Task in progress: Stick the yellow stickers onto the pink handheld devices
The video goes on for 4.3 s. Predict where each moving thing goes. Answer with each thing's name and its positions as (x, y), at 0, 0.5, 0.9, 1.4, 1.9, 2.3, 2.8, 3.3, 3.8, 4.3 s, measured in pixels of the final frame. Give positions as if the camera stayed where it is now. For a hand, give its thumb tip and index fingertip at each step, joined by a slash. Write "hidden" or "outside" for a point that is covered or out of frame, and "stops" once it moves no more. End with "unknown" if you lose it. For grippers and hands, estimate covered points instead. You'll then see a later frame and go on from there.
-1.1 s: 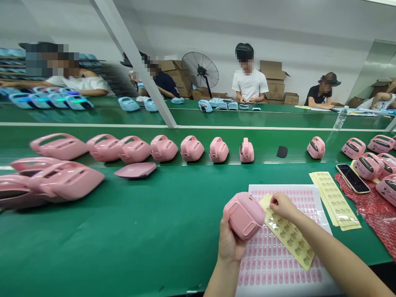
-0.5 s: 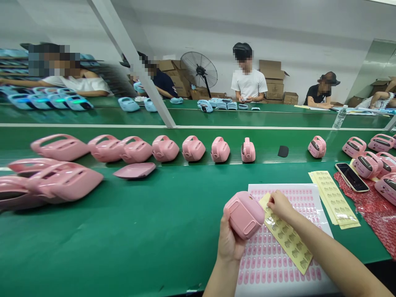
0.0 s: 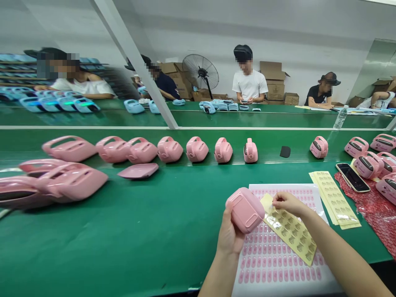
pink handheld device: (245, 210) (271, 209) (271, 209) (270, 208) (269, 208) (269, 208) (268, 207) (270, 211) (248, 214) (248, 213)
left hand: (233, 198)/(240, 196) (264, 193)/(261, 191) (265, 194)/(262, 190) (263, 193)/(262, 190) (262, 193)/(262, 191) (262, 192)/(261, 191) (276, 207)/(262, 191) (262, 202)/(264, 193) (234, 215)/(245, 196) (233, 214)/(245, 196)
right hand: (272, 204)/(276, 205) (274, 205)/(279, 206) (274, 206)/(278, 205) (273, 206)/(277, 206) (273, 203)/(277, 205) (274, 202)/(276, 205) (275, 201)/(277, 204) (311, 220)/(313, 224) (306, 223)/(308, 226) (288, 205)/(287, 205)

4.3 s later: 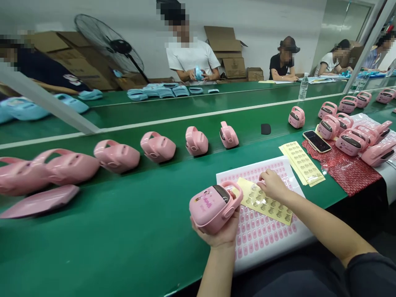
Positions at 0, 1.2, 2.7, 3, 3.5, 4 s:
pink handheld device: (215, 207) (234, 206) (239, 207) (235, 205) (255, 217) (255, 215)
yellow sticker sheet: (264, 201) (255, 211) stops
left hand: (193, 215)/(207, 192) (214, 212)/(225, 191) (226, 212)/(242, 190) (225, 216)/(223, 189) (258, 237)/(241, 194) (258, 236)/(241, 194)
right hand: (260, 185)/(259, 186) (288, 205)/(288, 211) (254, 209)/(248, 199) (271, 188)/(268, 178) (259, 207)/(247, 198) (258, 206)/(249, 207)

